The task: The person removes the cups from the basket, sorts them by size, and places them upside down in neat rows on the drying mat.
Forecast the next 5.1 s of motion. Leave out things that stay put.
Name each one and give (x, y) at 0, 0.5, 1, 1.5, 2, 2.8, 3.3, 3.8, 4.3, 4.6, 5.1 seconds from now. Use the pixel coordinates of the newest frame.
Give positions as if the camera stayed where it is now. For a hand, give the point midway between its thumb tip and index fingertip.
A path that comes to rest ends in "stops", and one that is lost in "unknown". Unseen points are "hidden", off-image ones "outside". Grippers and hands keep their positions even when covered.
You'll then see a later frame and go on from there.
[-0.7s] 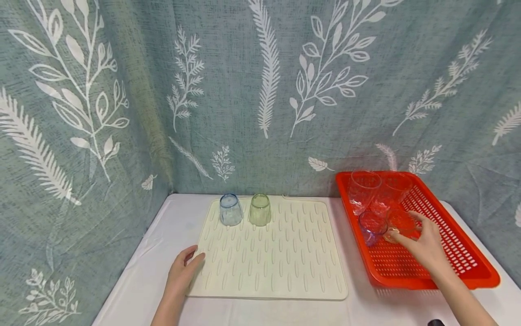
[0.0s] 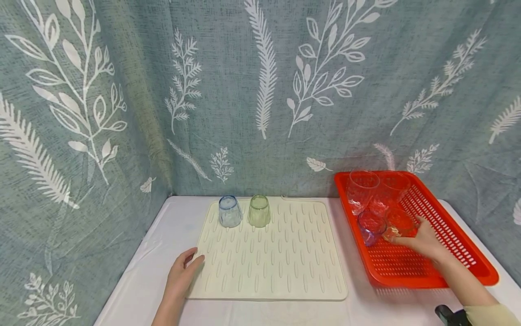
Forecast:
small green cup: (397, 226) (397, 226) (396, 227) (397, 228) (400, 226) (406, 207) (377, 208) (341, 222) (319, 235) (310, 243) (301, 252)
right hand: (386, 224) (384, 222) (384, 222) (385, 222) (388, 219) (392, 204) (365, 204) (328, 217) (306, 231) (298, 239) (289, 248)

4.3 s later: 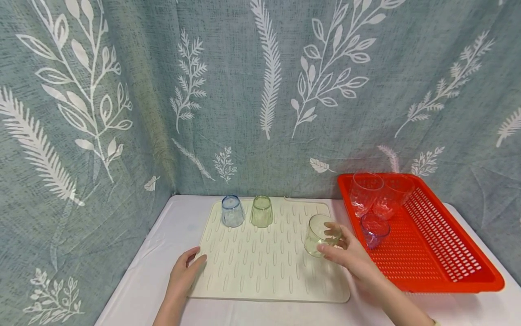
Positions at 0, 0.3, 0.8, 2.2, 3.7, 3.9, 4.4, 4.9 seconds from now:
small green cup: (322, 236) (313, 245) (303, 253) (293, 261) (285, 251) (284, 251) (290, 237) (291, 225)
left hand: (193, 248) (193, 248) (200, 247) (278, 249) (261, 240) (258, 241) (207, 240) (195, 245)
right hand: (309, 232) (301, 240) (291, 249) (279, 259) (284, 244) (282, 245) (285, 231) (286, 216)

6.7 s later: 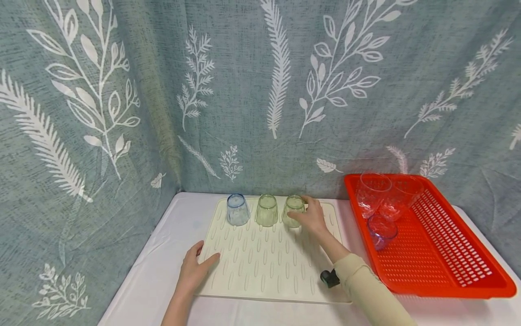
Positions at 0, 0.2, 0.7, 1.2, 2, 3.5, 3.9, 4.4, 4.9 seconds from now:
right hand: (285, 203) (287, 203) (295, 206) (314, 204) (372, 215) (370, 231) (365, 231) (365, 229) (370, 222)

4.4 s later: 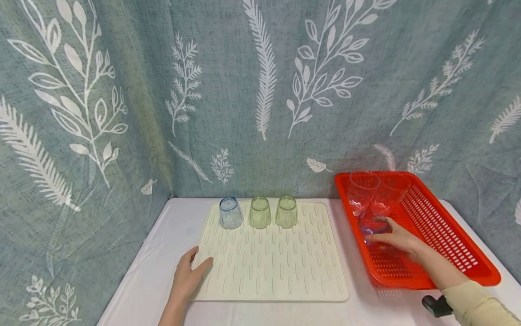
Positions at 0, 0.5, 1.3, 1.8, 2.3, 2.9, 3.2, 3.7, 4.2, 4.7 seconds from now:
small blue cup: (374, 229) (377, 224) (364, 216) (334, 226) (313, 238) (300, 251) (292, 254) (286, 258) (288, 255) (280, 239)
left hand: (195, 249) (195, 249) (195, 249) (196, 249) (196, 248) (233, 240) (258, 244) (272, 247) (267, 243) (255, 233)
right hand: (356, 226) (360, 219) (348, 211) (319, 223) (297, 236) (286, 248) (281, 251) (274, 256) (277, 248) (280, 235)

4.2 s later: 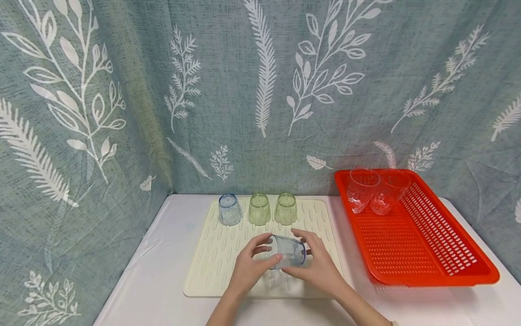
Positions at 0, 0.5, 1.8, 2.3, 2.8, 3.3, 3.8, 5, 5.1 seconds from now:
small blue cup: (287, 252) (279, 236) (312, 216) (313, 210) stops
left hand: (266, 239) (254, 230) (196, 239) (193, 242) (193, 243) unknown
right hand: (276, 245) (279, 232) (306, 210) (305, 205) (303, 204) (303, 204) (301, 200) (361, 167) (368, 167)

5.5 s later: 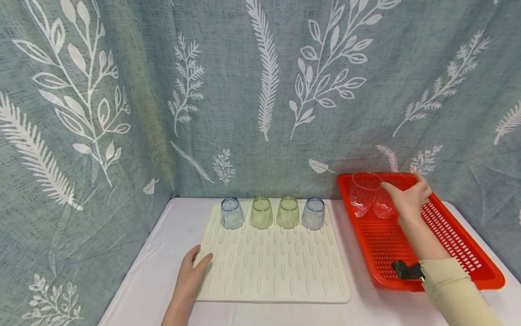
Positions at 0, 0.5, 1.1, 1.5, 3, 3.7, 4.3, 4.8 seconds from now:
tall translucent pink cup: (392, 196) (392, 196) (391, 196) (392, 196) (413, 177) (389, 174) (343, 198) (316, 224)
right hand: (386, 176) (389, 189) (383, 198) (373, 195) (396, 175) (369, 173) (328, 200) (303, 224)

